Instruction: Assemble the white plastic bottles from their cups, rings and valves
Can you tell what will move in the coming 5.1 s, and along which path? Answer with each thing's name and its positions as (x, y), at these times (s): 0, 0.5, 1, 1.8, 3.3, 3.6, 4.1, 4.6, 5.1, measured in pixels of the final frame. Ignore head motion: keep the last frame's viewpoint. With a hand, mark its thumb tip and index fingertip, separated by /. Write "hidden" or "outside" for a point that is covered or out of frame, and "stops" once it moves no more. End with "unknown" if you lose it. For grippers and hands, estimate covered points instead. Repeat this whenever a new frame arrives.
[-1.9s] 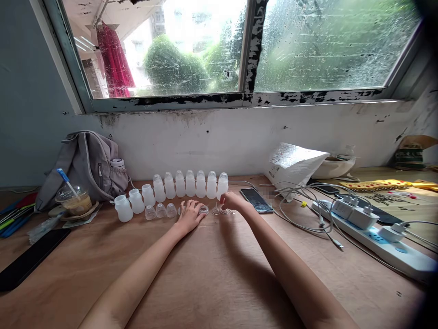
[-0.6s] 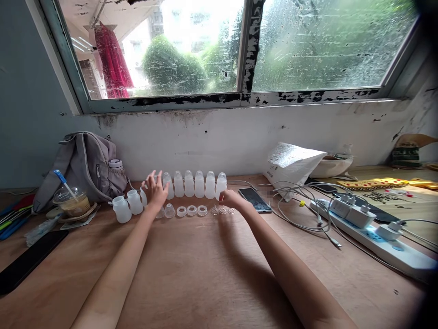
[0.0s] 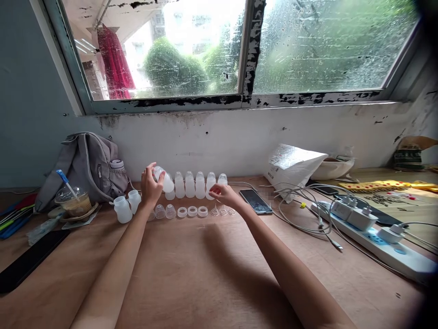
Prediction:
white plastic bottle body: (166, 184) (200, 190) (199, 192) (196, 226) (210, 234) (212, 231) (216, 221) (220, 215) (193, 202)
clear dome cap: (157, 172) (182, 186) (178, 191) (172, 223) (147, 220) stops
white screw ring: (160, 175) (187, 188) (183, 191) (178, 224) (195, 227) (196, 222) (199, 213) (192, 225) (193, 231)
clear silicone nipple valve: hidden hidden hidden hidden hidden hidden (190, 213) (192, 220) (193, 227)
left hand: (164, 173)/(157, 165) (180, 173)/(181, 176) (178, 176)/(180, 188) (178, 209)/(173, 221) (191, 232)/(198, 216) (201, 238)/(200, 227) (191, 209)/(190, 213) (194, 210)/(186, 223) (189, 193)/(188, 190)
right hand: (210, 193)/(210, 194) (199, 188)/(195, 186) (199, 193)/(196, 189) (203, 234)/(194, 220) (213, 223)/(209, 229) (214, 238)/(212, 225) (218, 228)/(220, 214) (226, 210)/(222, 215) (201, 204)/(197, 202)

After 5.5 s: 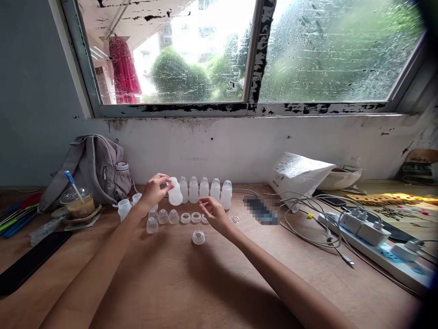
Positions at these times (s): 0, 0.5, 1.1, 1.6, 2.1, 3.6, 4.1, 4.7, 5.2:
white plastic bottle body: (174, 192) (164, 196) stops
white plastic bottle body: (172, 194) (172, 194) (172, 194) (172, 194) (172, 194) (176, 193) (179, 194) (201, 209) (201, 209)
clear dome cap: (172, 181) (172, 181) (172, 181) (172, 181) (172, 181) (173, 181) (170, 180) (188, 194) (184, 195)
white screw ring: (198, 239) (199, 239) (197, 231) (197, 223) (188, 228) stops
white screw ring: (172, 185) (172, 185) (172, 185) (172, 185) (172, 185) (174, 185) (173, 185) (191, 199) (187, 200)
clear silicone nipple valve: (198, 234) (199, 233) (197, 226) (199, 221) (219, 222) (222, 226) stops
left hand: (173, 185)/(173, 183) (163, 189)/(163, 191) (180, 200)/(180, 196) (203, 228)/(198, 220) (190, 232)/(188, 224) (176, 188)/(174, 180) (174, 179)/(170, 174) (193, 180)/(191, 183) (181, 177)/(178, 181)
right hand: (200, 205)/(198, 201) (194, 236)/(195, 228) (199, 228)/(198, 226) (202, 219)/(201, 222) (221, 228)/(217, 222) (217, 217)/(218, 213) (210, 205)/(210, 208) (197, 218)/(195, 215) (194, 221)/(195, 213)

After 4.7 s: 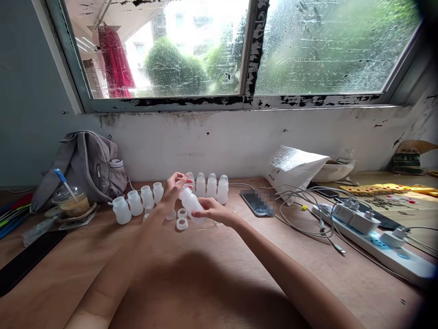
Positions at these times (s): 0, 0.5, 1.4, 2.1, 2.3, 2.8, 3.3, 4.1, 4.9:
white plastic bottle body: (192, 205) (193, 205) (205, 196) (207, 195) (206, 195) (206, 197) (205, 202) (213, 194) (212, 191)
clear dome cap: (183, 190) (179, 191) (168, 184) (162, 223) stops
white screw ring: (185, 195) (182, 196) (195, 187) (196, 187) (195, 187) (194, 192) (190, 200) (198, 195) (190, 187)
clear silicone nipple valve: hidden hidden (190, 185) (191, 184) (190, 184) (189, 190) (190, 193) (191, 196) (184, 186)
left hand: (188, 175)/(186, 179) (175, 172)/(173, 176) (168, 177)/(170, 171) (174, 196)/(164, 196) (176, 201)/(163, 199) (172, 215)/(169, 201) (191, 207)/(193, 199) (191, 204)/(190, 198) (181, 185)/(179, 193)
right hand: (193, 214)/(191, 211) (189, 216)/(191, 208) (201, 203)/(206, 205) (202, 202)/(207, 205) (202, 203)/(208, 205) (203, 207)/(207, 206) (206, 212)/(202, 203) (215, 201)/(207, 188) (210, 199)/(210, 188)

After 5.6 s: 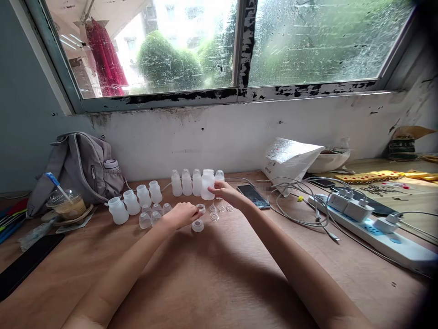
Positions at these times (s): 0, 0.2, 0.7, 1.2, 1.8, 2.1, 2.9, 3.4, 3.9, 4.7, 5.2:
white plastic bottle body: (206, 186) (206, 186) (195, 199) (168, 188) (164, 189) (160, 188) stops
white screw ring: (198, 226) (197, 226) (197, 226) (197, 226) (196, 226) (195, 217) (196, 216) (196, 218) (192, 222) stops
clear silicone nipple valve: (198, 221) (197, 221) (197, 221) (197, 221) (197, 221) (197, 213) (198, 214) (201, 216) (222, 214) stops
left hand: (204, 213)/(194, 220) (203, 208)/(193, 214) (191, 189)/(191, 188) (166, 182)/(167, 182) (166, 183)/(166, 180) (184, 198)/(184, 197) (203, 224)/(201, 214) (200, 227)/(199, 219) (192, 230)/(192, 218) (192, 226)/(190, 219) (191, 225)/(189, 221)

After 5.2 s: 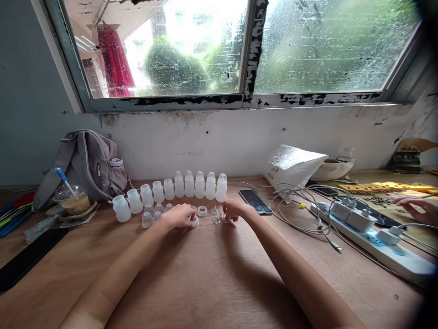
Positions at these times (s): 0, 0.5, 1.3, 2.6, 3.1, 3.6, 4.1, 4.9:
white plastic bottle body: (179, 186) (179, 186) (184, 183) (198, 198) (201, 201) (203, 203) (199, 200) (198, 199)
clear dome cap: (179, 175) (179, 175) (177, 172) hidden (186, 197) (188, 199) (184, 196) (183, 194)
white screw ring: (179, 178) (179, 178) (179, 176) hidden (191, 198) (193, 199) (190, 198) (189, 195)
left hand: (193, 226)/(192, 222) (192, 211)/(190, 205) (183, 175)/(181, 167) (193, 197)/(180, 205) (199, 205)/(195, 203) (199, 210)/(202, 196) (186, 185)/(188, 197) (180, 185)/(184, 191)
right hand: (229, 221)/(226, 217) (225, 219)/(225, 215) (209, 201)/(210, 192) (200, 208)/(195, 192) (203, 211)/(197, 195) (204, 216)/(200, 207) (199, 212)/(195, 197) (198, 207)/(194, 191)

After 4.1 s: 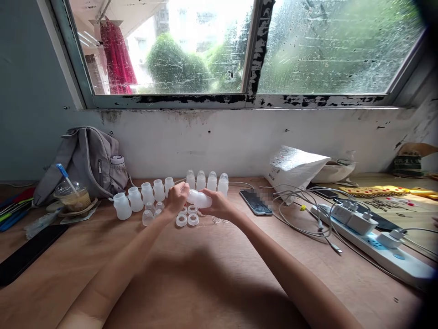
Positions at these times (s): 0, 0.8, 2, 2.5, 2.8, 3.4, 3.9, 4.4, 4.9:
white plastic bottle body: (201, 199) (200, 198) (201, 199) (202, 200) (202, 199) (214, 194) (213, 194) (211, 195) (208, 207)
clear dome cap: (186, 195) (185, 193) (186, 194) (187, 195) (186, 193) (169, 183) (171, 216) (170, 217) hidden
white screw ring: (192, 196) (190, 194) (192, 196) (193, 196) (192, 195) (206, 190) (205, 190) (203, 192) (199, 202)
clear silicone nipple valve: hidden hidden hidden hidden hidden (201, 188) (200, 188) (198, 190) (194, 200)
left hand: (189, 184)/(190, 195) (182, 184)/(186, 190) (185, 186)/(185, 194) (185, 187)/(185, 195) (183, 185)/(183, 193) (170, 178)/(167, 185) (171, 220)/(176, 212) (169, 221)/(174, 212) (193, 208)/(198, 195)
right hand: (201, 211)/(197, 196) (200, 206)/(196, 190) (201, 209)/(196, 192) (201, 210)/(197, 194) (199, 210)/(196, 195) (211, 205)/(211, 197) (209, 203)/(211, 196) (209, 206)/(209, 196) (208, 216)/(207, 213)

